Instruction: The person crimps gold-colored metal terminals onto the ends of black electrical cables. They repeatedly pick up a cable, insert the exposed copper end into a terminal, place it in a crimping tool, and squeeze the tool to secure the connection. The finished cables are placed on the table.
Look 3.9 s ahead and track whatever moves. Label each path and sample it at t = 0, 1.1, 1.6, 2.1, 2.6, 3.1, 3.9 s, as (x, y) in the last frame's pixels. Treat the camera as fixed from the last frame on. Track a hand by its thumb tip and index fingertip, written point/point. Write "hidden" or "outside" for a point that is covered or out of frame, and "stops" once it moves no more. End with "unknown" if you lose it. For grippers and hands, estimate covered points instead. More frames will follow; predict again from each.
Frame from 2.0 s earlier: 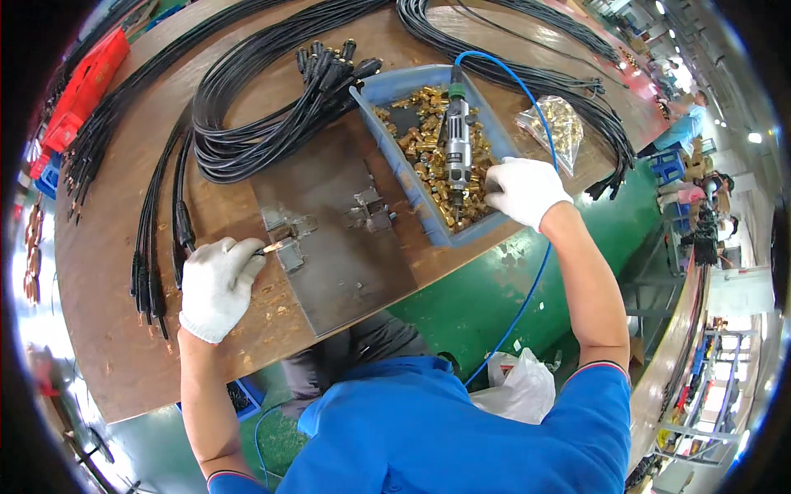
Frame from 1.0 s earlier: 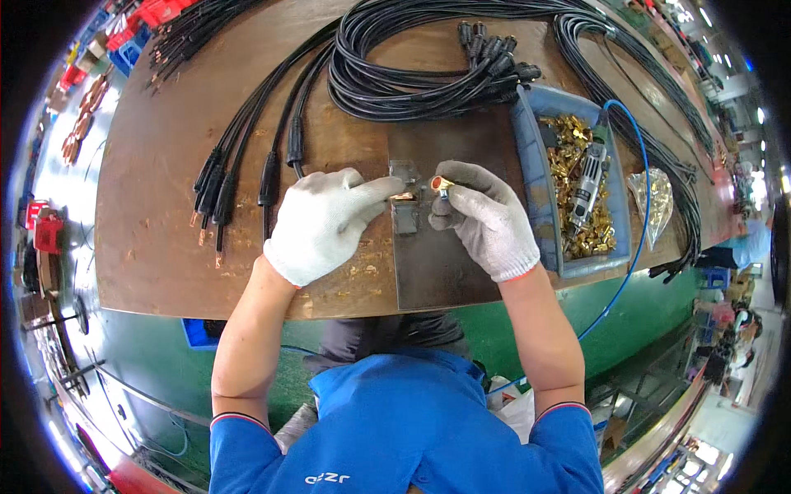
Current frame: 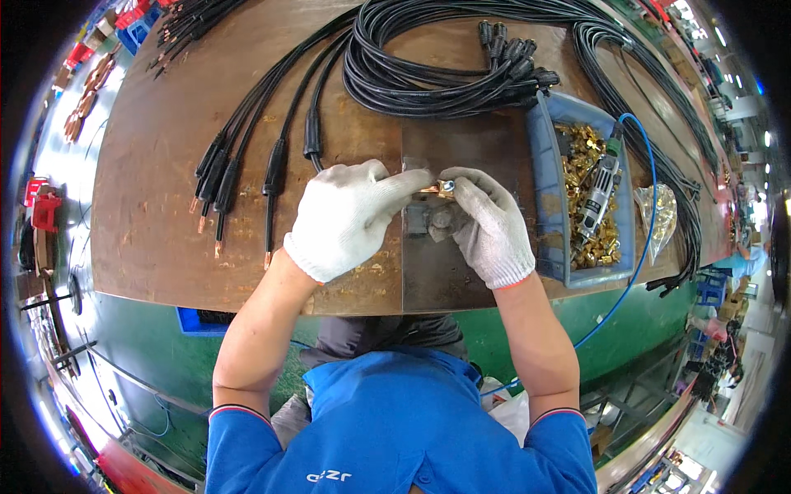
silver pneumatic screwdriver with blue hose: (602, 188) (602, 188) (602, 188) (606, 176) (634, 179) (518, 137) (483, 131)
brass terminal: (446, 188) (415, 191) stops
left hand: (393, 201)/(422, 178) (386, 201)/(395, 187) stops
right hand: (461, 183)/(442, 175) (430, 191)/(431, 181) (431, 190)/(434, 180) (593, 182)/(624, 159) (688, 161)/(672, 138) (488, 131)/(487, 93) (405, 154)/(429, 125)

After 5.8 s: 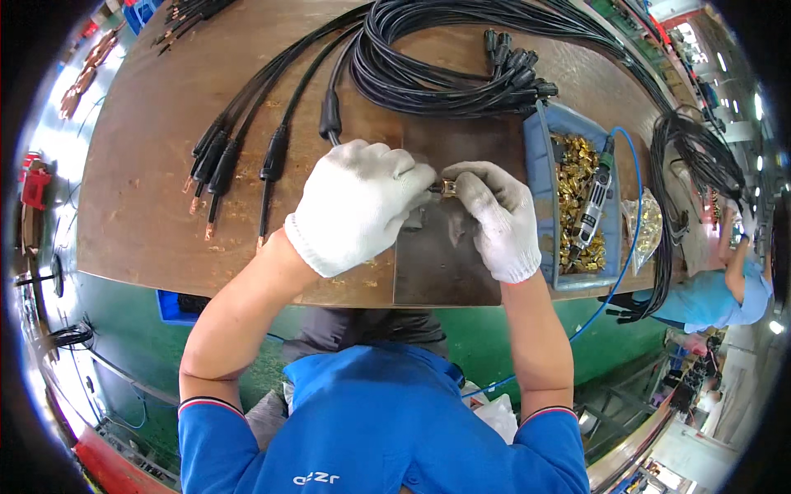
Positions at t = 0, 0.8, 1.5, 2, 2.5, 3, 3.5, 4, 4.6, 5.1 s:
black cable with rubber sleeve: (330, 115) (387, 152) (394, 169) (404, 175) (442, 92) (411, 58) (416, 85) (373, 142) (359, 200) hidden
brass terminal: (447, 188) (454, 164) (427, 176) (425, 175) hidden hidden hidden (405, 155) (365, 215) hidden
left hand: (408, 205)/(426, 172) (373, 173)/(396, 134) (383, 200)/(403, 152) (385, 189)/(410, 151) (391, 111)/(375, 107) (460, 52)/(452, 99) (446, 114)/(457, 116) (329, 87)/(374, 113) (331, 142)/(382, 149) (288, 190)/(278, 173)
right hand: (462, 178)/(444, 176) (463, 177)/(455, 156) (441, 189)/(441, 169) (435, 189)/(436, 174) (487, 91)/(465, 96) (480, 78)/(445, 84) (447, 95)/(422, 95) (437, 151)/(424, 130) (353, 230)/(361, 191) (452, 189)/(446, 177)

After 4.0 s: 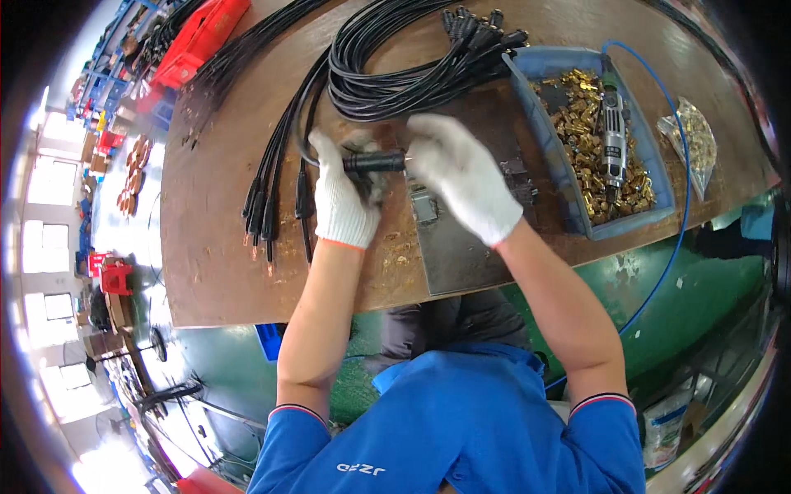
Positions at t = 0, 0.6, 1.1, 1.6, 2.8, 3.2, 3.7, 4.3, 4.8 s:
black cable with rubber sleeve: (374, 162) (372, 214) hidden hidden hidden hidden hidden hidden hidden
black cable with rubber sleeve: (303, 195) (303, 195) (303, 195) (327, 192) (328, 174) (327, 172) (325, 169) (320, 177) (320, 177)
brass terminal: (407, 162) (381, 226) hidden hidden hidden hidden hidden hidden hidden
left hand: (315, 134)/(367, 137) (337, 175)/(388, 164) (316, 224)/(306, 214) (345, 237)/(321, 201) (369, 225)/(383, 202) (385, 226)/(393, 207) (391, 213)/(395, 203) (386, 208)/(404, 188) (383, 207)/(408, 182)
right hand: (411, 150)/(409, 134) (366, 241)/(357, 207) (452, 177)/(448, 167) (436, 208)/(434, 194) (410, 230)/(415, 221) (418, 227)/(433, 220) (574, 93)/(569, 81) (568, 109)/(569, 97) (502, 144)/(487, 135)

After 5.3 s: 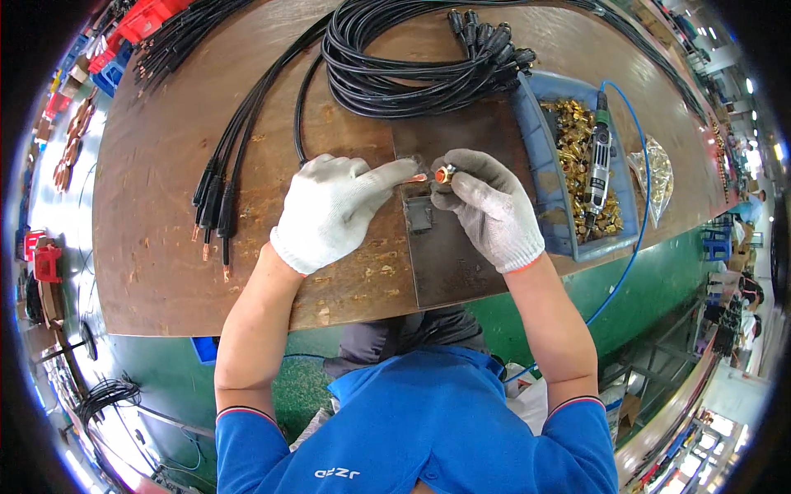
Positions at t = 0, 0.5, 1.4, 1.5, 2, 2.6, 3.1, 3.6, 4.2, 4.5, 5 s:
silver pneumatic screwdriver with blue hose: (601, 163) (601, 163) (601, 163) (601, 163) (601, 163) (601, 163) (601, 163) (621, 142) (539, 131) (501, 132) (471, 125)
brass terminal: (444, 174) (434, 174) (422, 181) (413, 186) (405, 189) (409, 189) (419, 191) stops
left hand: (374, 195)/(409, 164) (374, 196)/(408, 164) (375, 197)/(401, 173) (379, 198)/(394, 179) (382, 201)/(385, 189) (388, 204)/(392, 184) (388, 202)/(391, 186) stops
right hand: (465, 179)/(451, 158) (453, 181)/(437, 158) (433, 190)/(427, 173) (425, 196)/(421, 179) (421, 194)/(417, 182) (420, 183)/(416, 168) (529, 135)/(533, 118) (611, 148)/(632, 133) (505, 100)/(510, 73) (477, 112)/(488, 78) (449, 120)/(426, 106)

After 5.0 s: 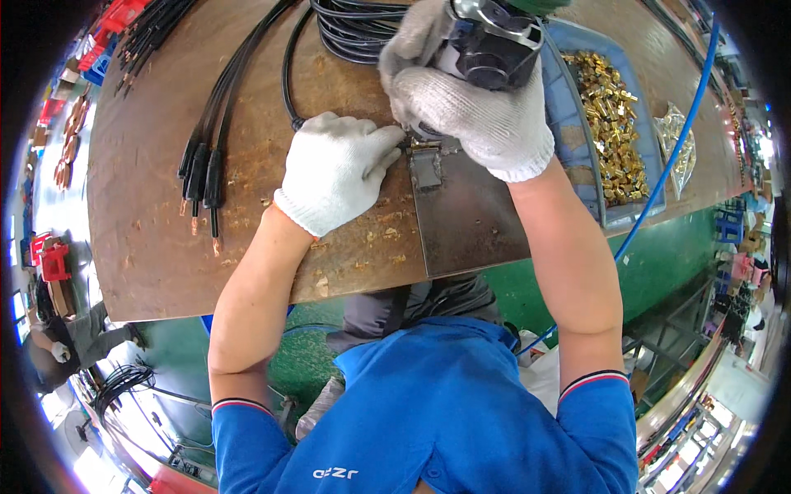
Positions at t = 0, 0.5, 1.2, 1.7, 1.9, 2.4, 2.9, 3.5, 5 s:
silver pneumatic screwdriver with blue hose: (488, 49) (499, 53) (630, 109) (623, 114) stops
black cable with rubber sleeve: (298, 123) (298, 121) (297, 120) (296, 121) (297, 120) (293, 111) (292, 113) (353, 116) (382, 138)
brass terminal: (424, 143) (426, 144) (431, 140) (432, 136) (428, 132) (431, 124) (433, 132) (472, 100) (413, 135)
left hand: (392, 151)/(394, 142) (389, 150)/(398, 135) (395, 150)/(400, 135) (397, 154)/(402, 130) (398, 154)/(399, 126) (398, 148)/(401, 119) (398, 151)/(402, 124) (344, 133)/(356, 83) (397, 171)/(393, 115)
right hand: (460, 52)/(429, 37) (401, 64)/(416, 37) (618, 77)/(628, 81) (454, 132)/(454, 105) (434, 130)/(426, 124) (443, 115)/(430, 115) (445, 123)/(429, 122) (483, 91)/(465, 86) (434, 143)/(435, 127)

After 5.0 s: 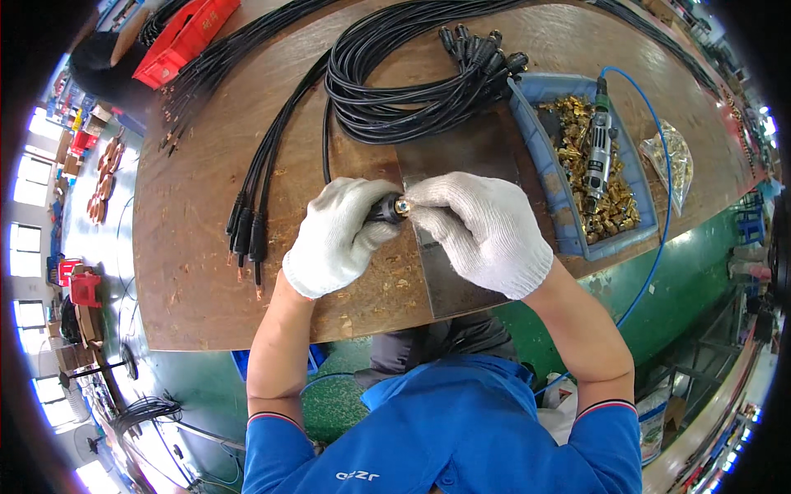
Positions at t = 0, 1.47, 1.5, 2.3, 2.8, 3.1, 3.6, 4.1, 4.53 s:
black cable with rubber sleeve: (384, 209) (388, 104) (398, 107) (376, 200) (372, 223) (390, 189) hidden hidden hidden
black cable with rubber sleeve: (258, 237) (258, 237) (258, 237) (258, 237) (258, 237) (258, 237) (272, 238) (379, 229) (340, 177)
brass terminal: (403, 206) hidden hidden (403, 207) (381, 235) (424, 190) hidden hidden hidden
left hand: (401, 232)/(393, 189) (420, 114)/(431, 117) (424, 117)/(434, 119) (319, 166)/(382, 159) (332, 171)/(395, 163) (331, 178)/(390, 177) (280, 265)/(253, 237) (367, 240)/(366, 201) (403, 235)/(415, 211)
right hand: (419, 211)/(418, 199) (417, 103)/(401, 116) (423, 104)/(405, 113) (375, 234)/(381, 181) (364, 251)/(359, 207) (393, 208)/(391, 172) (405, 192)/(396, 183) (408, 195)/(390, 234) (422, 214)/(414, 238)

